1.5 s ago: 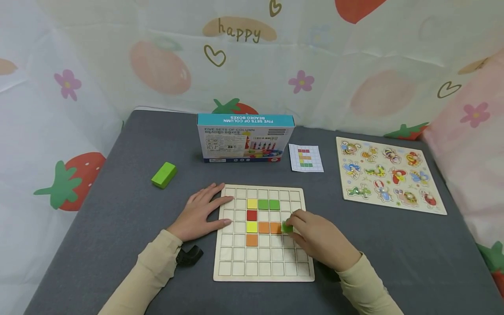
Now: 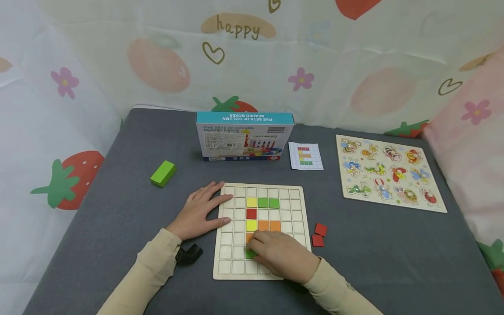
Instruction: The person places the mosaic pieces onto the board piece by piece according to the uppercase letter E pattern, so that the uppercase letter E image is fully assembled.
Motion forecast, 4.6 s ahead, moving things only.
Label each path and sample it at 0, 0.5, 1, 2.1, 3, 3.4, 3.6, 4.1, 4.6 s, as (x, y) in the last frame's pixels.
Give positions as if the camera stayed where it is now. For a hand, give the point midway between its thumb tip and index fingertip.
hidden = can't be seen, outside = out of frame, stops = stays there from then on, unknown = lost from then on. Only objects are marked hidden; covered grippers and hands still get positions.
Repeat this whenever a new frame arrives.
red square tile: (320, 229) (320, 229) (320, 229) (288, 236) (264, 252) stops
right hand: (248, 247) (292, 226) (312, 224) (285, 236) (262, 249) (261, 250) (262, 250) (303, 236) (308, 235)

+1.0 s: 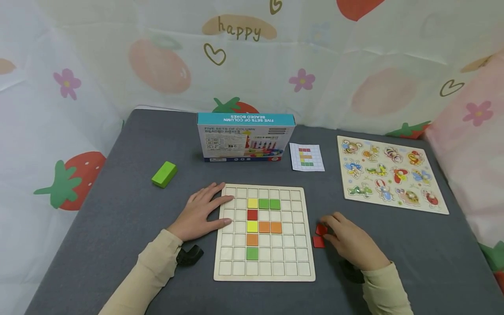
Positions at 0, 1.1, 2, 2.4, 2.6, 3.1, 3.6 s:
red square tile: (321, 230) (289, 237) (265, 253) stops
right hand: (313, 225) (286, 237) (263, 250) (262, 251) (263, 251) (304, 237) (309, 236)

